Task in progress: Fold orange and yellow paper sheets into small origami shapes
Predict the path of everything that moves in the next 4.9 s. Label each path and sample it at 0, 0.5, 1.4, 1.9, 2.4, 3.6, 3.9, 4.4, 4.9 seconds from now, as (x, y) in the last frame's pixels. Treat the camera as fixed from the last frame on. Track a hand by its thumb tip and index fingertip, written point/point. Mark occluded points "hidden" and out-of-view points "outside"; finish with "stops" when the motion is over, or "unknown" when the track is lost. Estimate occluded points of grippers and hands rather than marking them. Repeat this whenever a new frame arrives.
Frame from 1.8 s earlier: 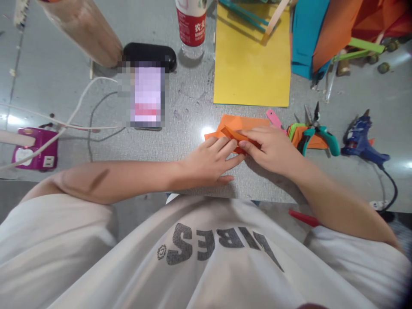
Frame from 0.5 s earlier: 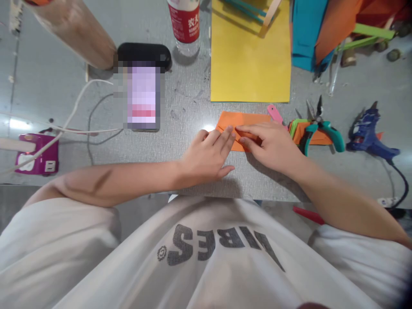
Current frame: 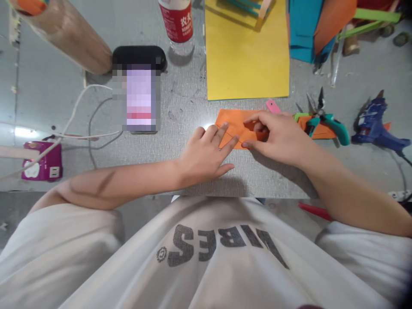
folded orange origami paper: (239, 128) (241, 128) (237, 126) (244, 127) (259, 115) (236, 132) (234, 131) (232, 136) (234, 136)
left hand: (230, 163)/(236, 136) (230, 164)/(235, 137) (229, 163)/(233, 135) (229, 162)/(230, 132) (221, 135)/(223, 137) (222, 151)/(237, 103) unknown
right hand: (240, 142)/(242, 128) (244, 139)/(245, 125) (236, 125)/(234, 109) (246, 135)/(259, 139) unknown

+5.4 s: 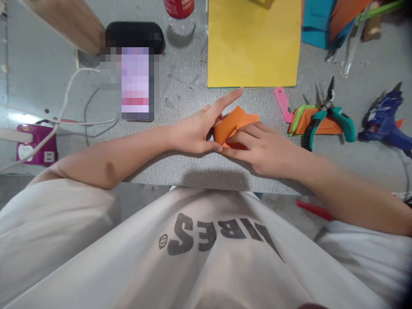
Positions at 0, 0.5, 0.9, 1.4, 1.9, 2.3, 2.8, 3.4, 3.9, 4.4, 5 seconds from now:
folded orange origami paper: (234, 125) (233, 124) (239, 128) (249, 147) (247, 166) (246, 170) (239, 168) (238, 166) (239, 166) (239, 166) (236, 167)
left hand: (223, 154)/(246, 98) (224, 150)/(232, 114) (228, 148)/(222, 139) (225, 153)/(226, 150) (224, 163)/(228, 164) (224, 163)/(227, 162) (219, 152)/(228, 154) (214, 151)/(218, 154) (216, 148)/(215, 155) (219, 147)/(216, 156) (219, 148)/(217, 155)
right hand: (240, 150)/(220, 151) (240, 145)/(227, 144) (250, 142)/(232, 144) (258, 128)/(247, 129) (244, 142)/(250, 152) (243, 143)/(247, 150) (246, 149)/(237, 157) (248, 151)/(248, 161) unknown

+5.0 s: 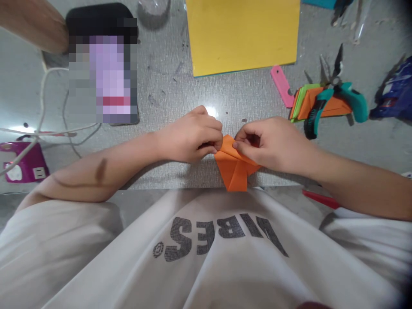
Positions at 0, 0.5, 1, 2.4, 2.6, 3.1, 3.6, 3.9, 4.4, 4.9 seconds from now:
folded orange origami paper: (234, 163) (232, 163) (232, 165) (249, 129) (245, 123) (237, 123) (238, 120) (239, 116) (239, 118) (245, 105)
left hand: (214, 145)/(213, 151) (215, 146)/(207, 148) (219, 143)/(212, 133) (224, 129)/(217, 135) (229, 127)/(216, 131) (225, 122)/(221, 131) (223, 115)/(222, 127) (221, 116)/(223, 127) (228, 118)/(221, 125) (212, 111)/(216, 120)
right hand: (235, 145)/(242, 152) (232, 150)/(241, 149) (230, 151)/(239, 148) (259, 123)/(279, 108) (255, 121)/(256, 118) (250, 120)/(245, 134) (247, 116)/(241, 129) (246, 115)/(245, 123) (240, 121)/(261, 125) (248, 113)/(259, 101)

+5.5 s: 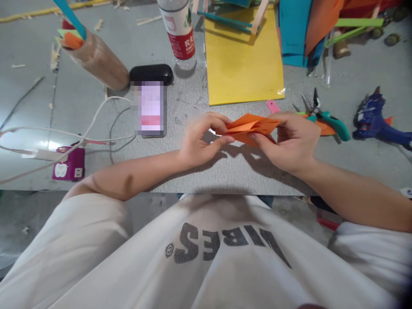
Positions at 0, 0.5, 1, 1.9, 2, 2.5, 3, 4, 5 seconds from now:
folded orange origami paper: (250, 130) (249, 131) (244, 138) (251, 131) (251, 130) (246, 131) (248, 135) (252, 141) (253, 140)
left hand: (237, 146)/(227, 135) (238, 137)/(221, 135) (241, 138)/(235, 139) (241, 144)/(231, 139) (241, 142)/(231, 139) (236, 137)/(232, 135) (236, 143)/(236, 141) (236, 151)/(240, 148) (237, 144)/(235, 148)
right hand: (249, 133)/(255, 129) (245, 135)/(258, 132) (242, 144)/(254, 144) (250, 135)/(260, 131) (249, 136)/(259, 131) (260, 132)/(264, 120) (250, 142)/(248, 143) (250, 140)/(255, 127) (248, 156)/(256, 119)

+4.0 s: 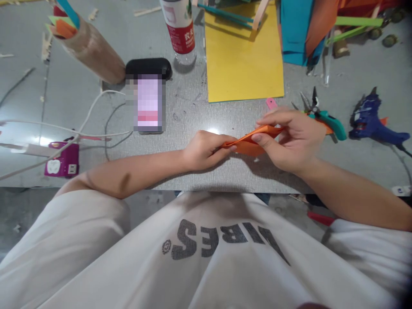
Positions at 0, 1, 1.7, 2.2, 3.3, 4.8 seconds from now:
left hand: (235, 149)/(239, 146) (236, 141)/(234, 146) (235, 148)/(238, 140) (231, 149)/(240, 137) (235, 153)/(245, 136) (235, 144)/(240, 136)
right hand: (249, 137)/(255, 125) (247, 153)/(256, 116) (249, 141)/(254, 141) (248, 150)/(238, 146) (247, 149)/(242, 148) (253, 150)/(237, 150)

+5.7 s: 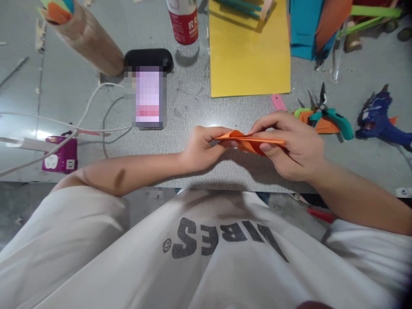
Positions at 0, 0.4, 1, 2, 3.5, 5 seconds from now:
folded orange origami paper: (250, 142) (252, 142) (252, 138) (250, 140) (253, 130) (253, 136)
left hand: (243, 148)/(242, 143) (239, 142)/(240, 146) (243, 141)/(240, 145) (250, 150)/(244, 139) (241, 134)/(234, 136) (236, 138)/(238, 136)
right hand: (258, 148)/(241, 144) (251, 162)/(242, 145) (244, 146)/(257, 135) (248, 145)/(253, 137) (243, 135)/(249, 132) (246, 140)/(244, 139)

